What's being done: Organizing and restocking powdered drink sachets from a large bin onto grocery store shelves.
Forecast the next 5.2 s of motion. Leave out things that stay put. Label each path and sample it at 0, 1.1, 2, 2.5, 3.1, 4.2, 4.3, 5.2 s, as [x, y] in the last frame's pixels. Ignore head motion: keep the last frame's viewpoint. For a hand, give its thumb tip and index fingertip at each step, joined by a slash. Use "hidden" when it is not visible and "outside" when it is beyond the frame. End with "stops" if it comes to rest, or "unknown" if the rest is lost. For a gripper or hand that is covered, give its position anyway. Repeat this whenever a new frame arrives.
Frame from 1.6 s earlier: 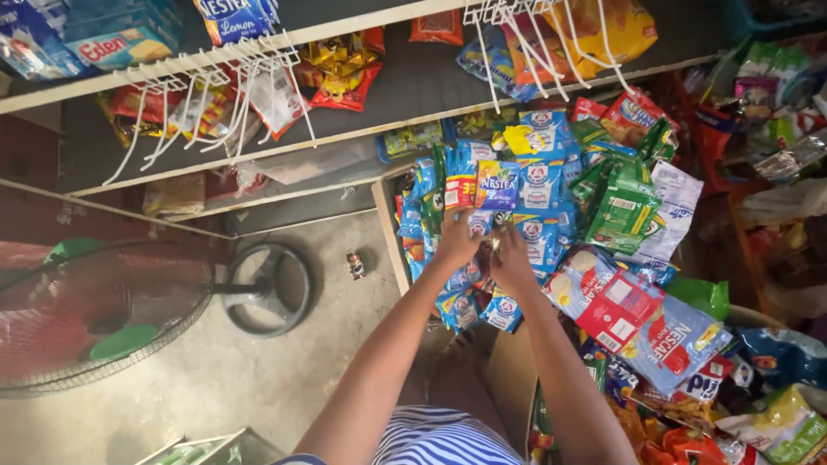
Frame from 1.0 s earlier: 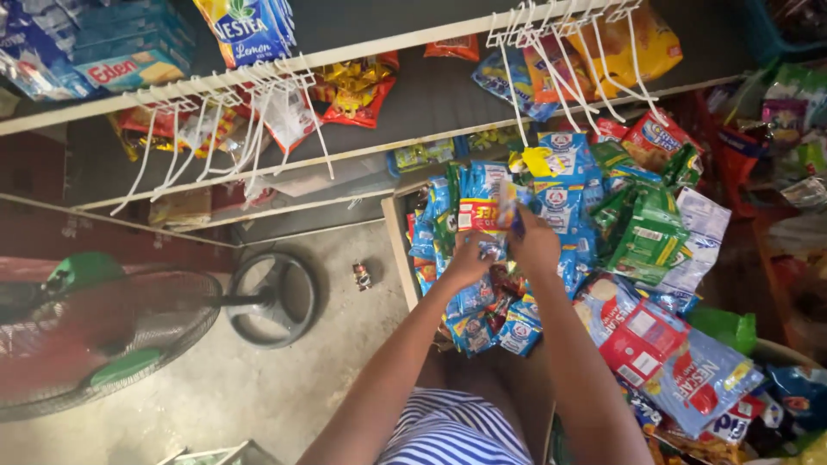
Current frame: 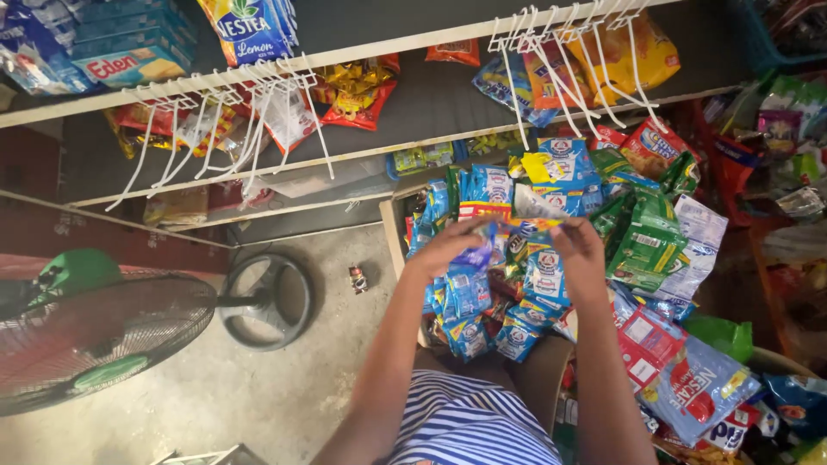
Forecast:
Nestea lemon sachets: [498, 239] [484, 217] [508, 237] [486, 226] [371, 124] outside outside outside
left hand: [482, 244]/[500, 217] [489, 202]/[474, 177] [515, 235]/[491, 200] [492, 244]/[469, 201] [377, 144]/[334, 109] outside outside outside
right hand: [555, 231]/[559, 227] [504, 238]/[500, 231] [541, 224]/[532, 204] [502, 230]/[503, 212] [402, 149]/[418, 127] outside outside outside

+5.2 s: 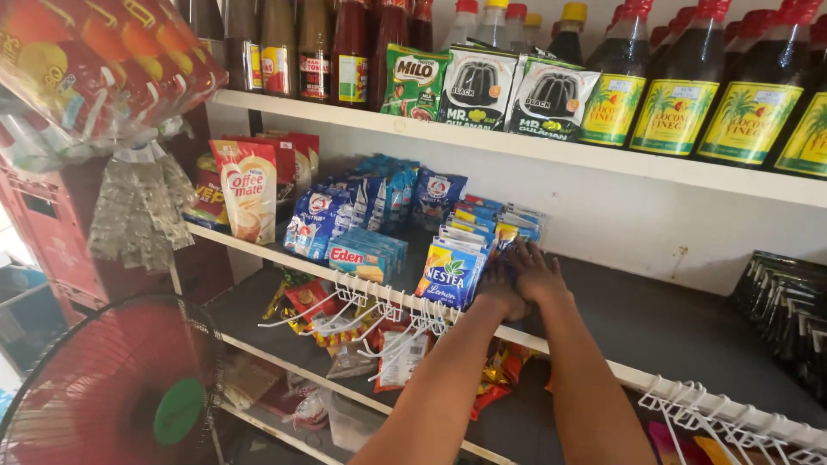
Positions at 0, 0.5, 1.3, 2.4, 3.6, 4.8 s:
left hand: [528, 305]/[509, 260] [523, 291]/[508, 259] [525, 462]/[530, 407] outside outside outside
right hand: [520, 279]/[507, 249] [527, 309]/[529, 304] [537, 460]/[541, 395] outside outside outside

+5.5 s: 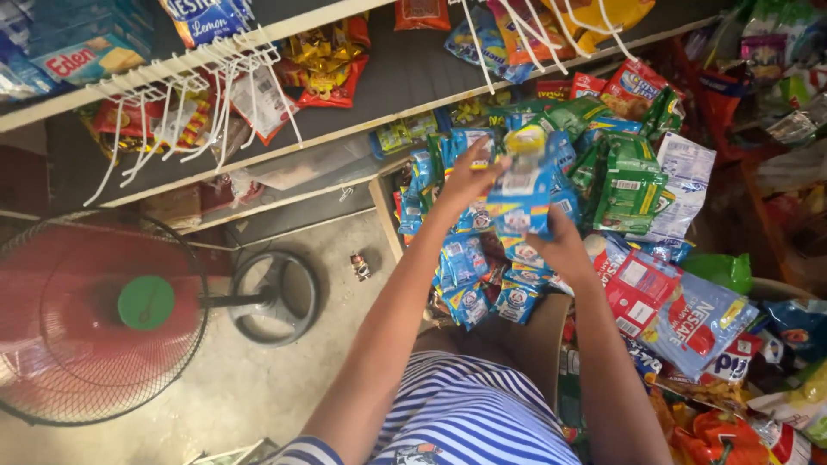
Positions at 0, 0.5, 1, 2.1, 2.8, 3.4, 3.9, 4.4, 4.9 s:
blue Bear Brand sachet strip: [526, 207] [537, 221] [541, 215] [554, 150] [608, 104] [597, 142] [570, 181] [533, 183] [513, 181]
left hand: [504, 159]/[495, 134] [517, 194]/[524, 181] [514, 157]/[509, 150] [541, 109]/[529, 68] outside [524, 230]/[515, 187] [510, 278]/[516, 245] [476, 295]/[477, 282] [461, 251]/[458, 211]
right hand: [524, 232]/[528, 203] [528, 255]/[530, 240] [535, 244]/[540, 221] [662, 123]/[631, 103] [530, 207]/[537, 177] [594, 155]/[604, 126] [608, 181]/[614, 163] [547, 200]/[538, 195] [504, 258]/[521, 214]

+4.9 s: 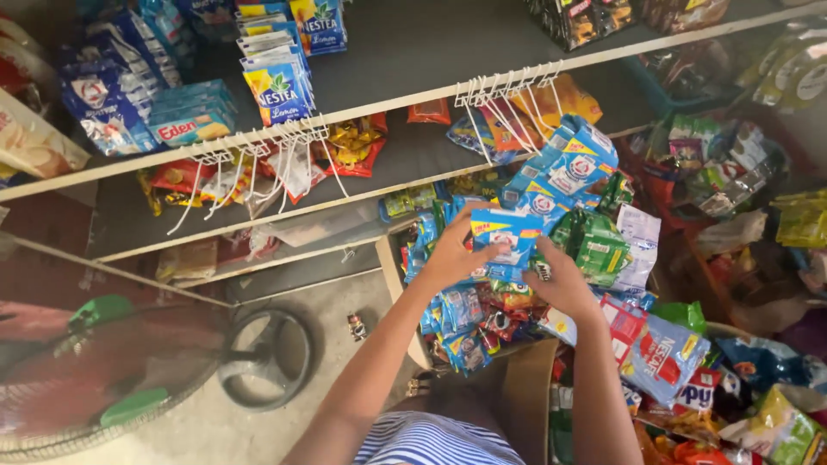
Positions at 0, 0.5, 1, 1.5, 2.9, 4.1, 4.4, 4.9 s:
blue Bear Brand sachet strip: [532, 211] [544, 206] [558, 201] [562, 211] [519, 229] [516, 222] [498, 225] [502, 246]
left hand: [505, 250]/[502, 221] [515, 233]/[482, 202] [524, 234]/[488, 215] [535, 260]/[528, 236] [522, 240]/[494, 202] [501, 204]/[485, 175] [472, 219]/[473, 214] [490, 247]/[478, 221]
right hand: [525, 273]/[536, 240] [553, 241]/[548, 214] [565, 230]/[567, 219] [582, 243]/[574, 199] [539, 233]/[543, 214] [523, 259]/[532, 221] [541, 237]/[533, 222] [523, 212]/[511, 197]

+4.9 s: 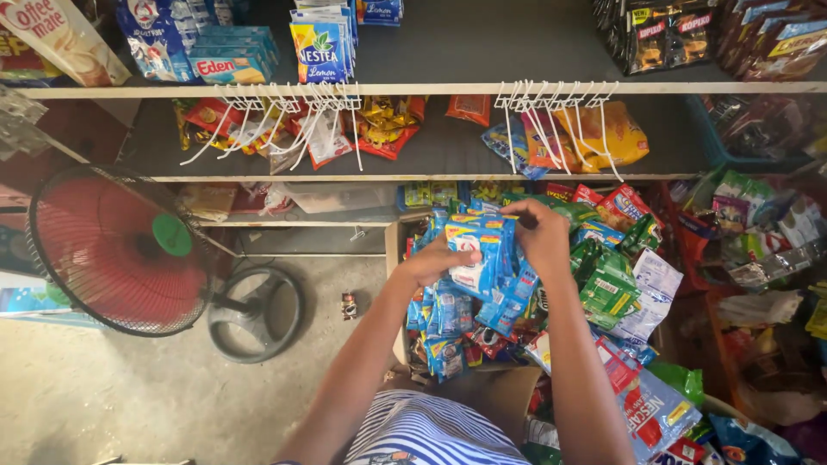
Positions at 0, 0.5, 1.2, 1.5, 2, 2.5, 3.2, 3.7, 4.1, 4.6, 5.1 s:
blue Bear Brand sachet strip: [488, 256] [479, 231] [486, 203] [481, 219] [484, 240] [483, 251] [478, 255] [469, 255] [464, 247] [491, 256] [489, 254]
left hand: [476, 255]/[474, 226] [470, 229]/[463, 184] [477, 206]/[466, 151] [448, 210]/[458, 176] [450, 223]/[464, 197] [444, 233]/[465, 238] [444, 232]/[479, 233] [419, 236]/[452, 222] [471, 271]/[471, 244] [450, 246]/[472, 244] [446, 236]/[465, 244]
right hand: [516, 226]/[508, 209] [516, 239]/[518, 219] [514, 239]/[524, 220] [545, 232]/[541, 215] [532, 225]/[526, 208] [531, 234]/[523, 217] [525, 247]/[515, 225] [551, 241]/[547, 226] [539, 246]/[519, 227] [537, 233]/[535, 223] [541, 233]/[542, 222]

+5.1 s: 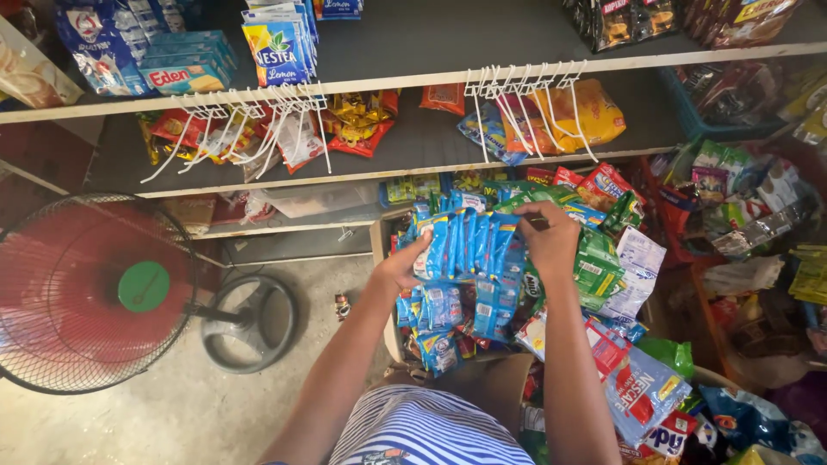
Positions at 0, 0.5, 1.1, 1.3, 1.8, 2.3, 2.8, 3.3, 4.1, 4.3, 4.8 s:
blue Bear Brand sachet strip: [472, 245] [466, 237] [461, 220] [461, 217] [445, 218] [447, 211] [463, 230] [464, 233] [456, 216] [457, 220] [466, 233]
left hand: [428, 231]/[448, 237] [428, 230]/[448, 203] [422, 207]/[442, 194] [419, 210]/[445, 200] [407, 216]/[440, 208] [408, 200]/[438, 193] [422, 214]/[459, 209] [438, 224]/[465, 225] [421, 209]/[448, 198] [426, 217]/[453, 209] [422, 221]/[458, 220]
right hand: [520, 221]/[519, 210] [504, 230]/[505, 211] [494, 244]/[497, 208] [491, 243]/[495, 208] [477, 243]/[485, 207] [513, 252]/[512, 240] [511, 222]/[511, 214] [511, 224]/[510, 217] [543, 255]/[518, 261] [532, 256]/[494, 266] [524, 244]/[527, 228]

